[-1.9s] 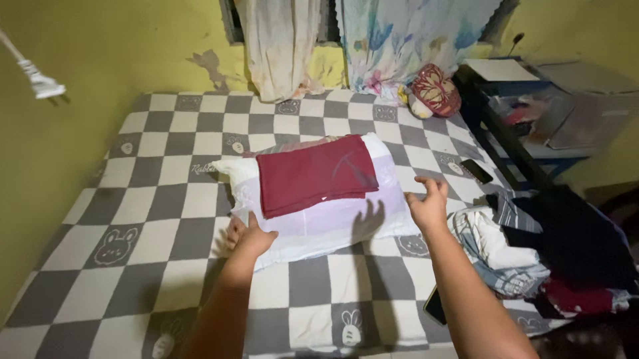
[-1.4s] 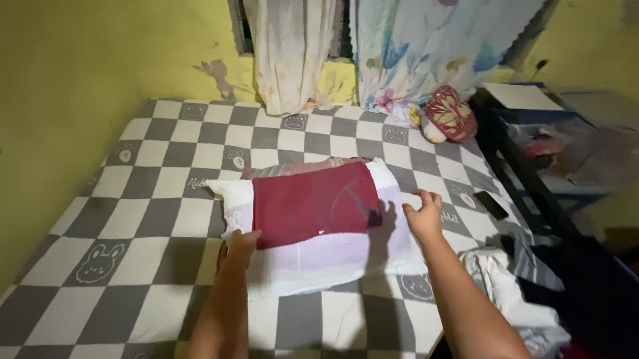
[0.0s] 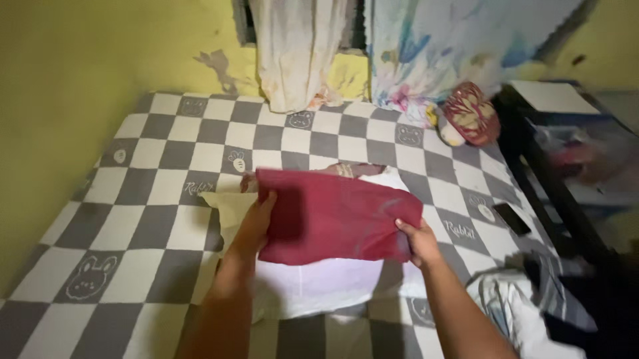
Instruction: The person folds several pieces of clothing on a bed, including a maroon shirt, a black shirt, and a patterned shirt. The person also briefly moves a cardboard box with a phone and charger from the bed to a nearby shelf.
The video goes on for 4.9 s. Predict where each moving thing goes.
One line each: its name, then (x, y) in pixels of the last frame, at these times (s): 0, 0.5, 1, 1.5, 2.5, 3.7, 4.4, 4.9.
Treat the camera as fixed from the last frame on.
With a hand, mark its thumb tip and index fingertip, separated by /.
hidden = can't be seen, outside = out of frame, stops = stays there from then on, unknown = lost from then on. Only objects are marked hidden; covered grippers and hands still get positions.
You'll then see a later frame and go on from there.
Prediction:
maroon shirt: (337, 217) (320, 290) (346, 339) (316, 301) (335, 300) (327, 244) stops
left hand: (272, 191)/(284, 190) (351, 248)/(365, 246) (294, 303)/(302, 278) (305, 281)/(307, 223) (285, 252)/(286, 231) (290, 291)/(296, 277) (320, 306)/(313, 269) (457, 320)/(465, 282)
right hand: (398, 224)/(399, 215) (391, 280)/(403, 247) (380, 280)/(387, 263) (352, 276)/(361, 257) (419, 333)/(415, 316) (427, 337)/(426, 330) (481, 358)/(520, 323) outside

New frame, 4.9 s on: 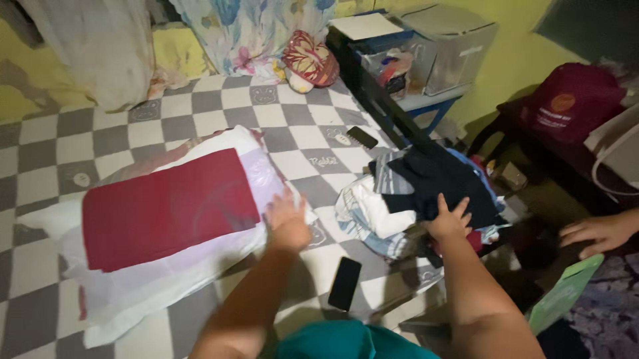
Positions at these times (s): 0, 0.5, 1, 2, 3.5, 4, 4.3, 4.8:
black shorts: (446, 182) (446, 182) (343, 181) (285, 230) (235, 195) (252, 225) (263, 200) (299, 195)
left hand: (304, 223)/(301, 191) (361, 208)/(372, 171) (354, 181)/(343, 167) (252, 189)/(257, 166) (128, 169)/(140, 163) (122, 163)/(133, 159) (128, 162)/(136, 159) (249, 159)/(251, 154)
right hand: (420, 223)/(440, 194) (442, 177)/(436, 181) (394, 141)/(379, 134) (292, 177)/(290, 166) (295, 180)/(307, 167) (319, 160)/(319, 145) (339, 159)/(340, 145) (316, 149)/(321, 133)

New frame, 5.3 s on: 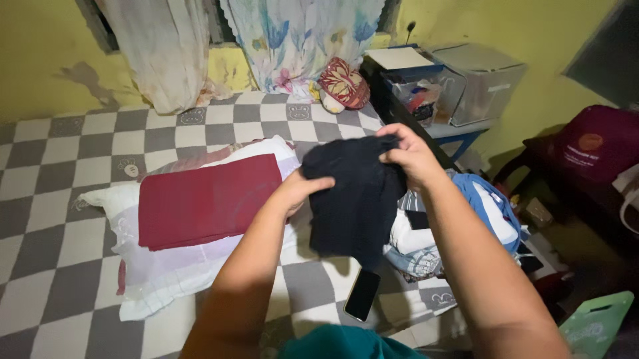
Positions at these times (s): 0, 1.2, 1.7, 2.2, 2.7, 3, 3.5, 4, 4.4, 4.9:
black shorts: (353, 197) (348, 203) (330, 177) (347, 178) (372, 204) (401, 219) (496, 166) (494, 194) (501, 199) (501, 199)
gray striped garment: (411, 202) (411, 202) (411, 202) (411, 202) (411, 202) (411, 202) (411, 202) (411, 202) (434, 170) (419, 159)
left hand: (331, 177)/(329, 158) (311, 180)/(310, 177) (333, 169)/(332, 166) (321, 200)/(321, 195) (314, 219)/(317, 212) (337, 200)/(340, 198) (461, 142)/(456, 115) (430, 215)/(431, 194) (419, 172)/(417, 173) (423, 139)/(416, 136)
right hand: (385, 158)/(381, 135) (360, 178)/(357, 172) (356, 177)/(363, 143) (355, 155)/(364, 143) (411, 186)/(414, 183) (452, 219)/(458, 211) (533, 213)/(542, 214) (496, 234)/(495, 213) (484, 225)/(482, 211) (434, 179)/(418, 190)

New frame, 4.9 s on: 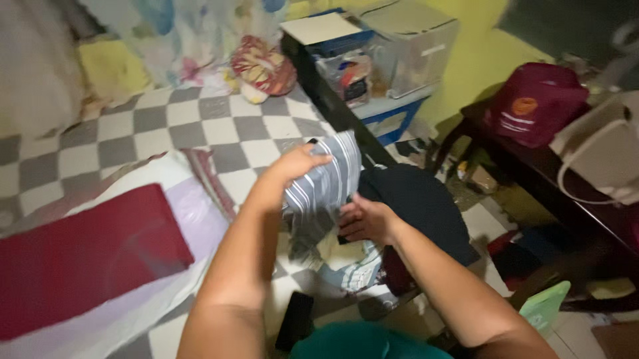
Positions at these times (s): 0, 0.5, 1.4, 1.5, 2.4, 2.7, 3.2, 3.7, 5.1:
gray striped garment: (324, 187) (344, 204) (251, 215) (251, 215) (274, 147) (270, 158) (292, 194) (295, 205) (247, 252)
small black garment: (360, 227) (360, 227) (360, 227) (360, 227) (360, 227) (363, 189) (350, 180) (308, 220) (248, 205)
left hand: (332, 158)/(327, 151) (371, 246)/(381, 221) (252, 172)/(265, 176) (252, 171)/(263, 176) (263, 130)/(269, 129) (253, 144)/(263, 147) (273, 165)/(290, 173) (287, 174)/(298, 178) (254, 187)/(256, 186)
right hand: (356, 196)/(342, 211) (329, 202)/(310, 196) (291, 237)/(283, 240) (301, 240)/(291, 241) (341, 238)/(352, 212) (362, 207)/(367, 197) (397, 166)/(398, 155) (329, 202)/(327, 187) (359, 241)/(364, 230)

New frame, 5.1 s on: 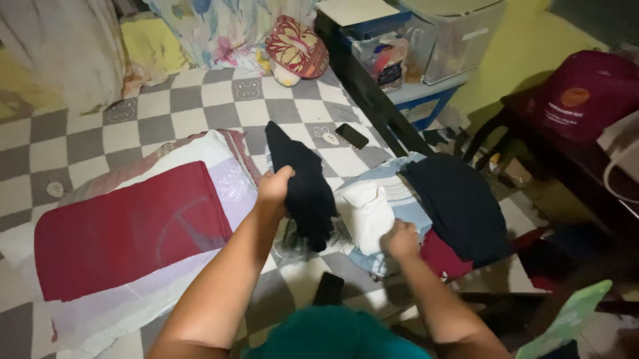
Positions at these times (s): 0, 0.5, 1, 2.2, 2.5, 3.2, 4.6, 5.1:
black shorts: (459, 204) (459, 204) (459, 204) (459, 204) (459, 204) (459, 204) (521, 168) (527, 148)
gray striped garment: (290, 234) (284, 240) (287, 242) hidden hidden hidden hidden (440, 184)
small black garment: (305, 187) (296, 183) (303, 188) (336, 236) (341, 232) (332, 223) (408, 189) (390, 235)
white garment: (367, 212) (362, 213) (381, 149) (347, 171) (345, 170) (332, 164) (380, 136) (379, 202)
blue and white garment: hidden hidden hidden hidden hidden hidden (490, 168) (485, 155)
left hand: (292, 170)/(293, 168) (281, 166)/(283, 171) (289, 171)/(294, 174) (343, 191)/(345, 169) (328, 183)/(331, 176) (326, 184)/(321, 168) (364, 169)/(375, 164) (381, 246)/(388, 212)
right hand: (391, 229)/(396, 219) (373, 218)/(373, 212) (402, 169)/(391, 155) (355, 182)/(345, 150) (414, 171)/(411, 167) (397, 264)/(395, 263) (530, 172)/(539, 160) (532, 147)/(543, 128)

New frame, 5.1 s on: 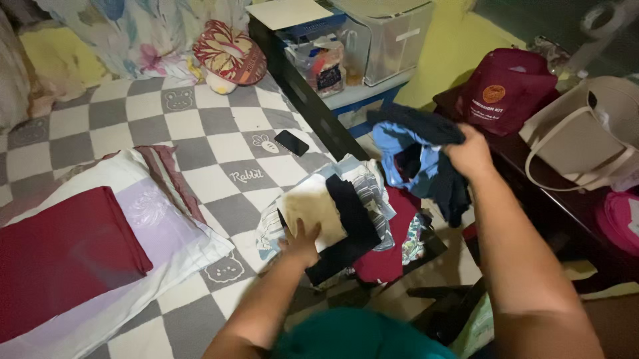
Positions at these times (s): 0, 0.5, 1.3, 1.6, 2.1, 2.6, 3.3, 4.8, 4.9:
black shorts: (439, 150) (374, 196) (385, 203) (385, 203) (385, 203) hidden hidden hidden hidden
white and lavender pillow: (150, 274) (150, 274) (150, 274) (150, 274) (150, 274) (150, 274) (150, 274) (146, 306) (147, 306)
left hand: (314, 258)/(319, 222) (329, 256)/(330, 220) (209, 293)/(187, 267) (85, 348)/(41, 322) outside outside outside (2, 308)/outside (17, 308)/(1, 293)
right hand: (444, 148)/(453, 129) (369, 216)/(378, 178) (324, 246)/(332, 217) (284, 240)/(296, 204) (218, 222)/(223, 185) (181, 221)/(188, 189) (119, 237)/(152, 235) (112, 245)/(127, 204) (89, 253)/(89, 208)

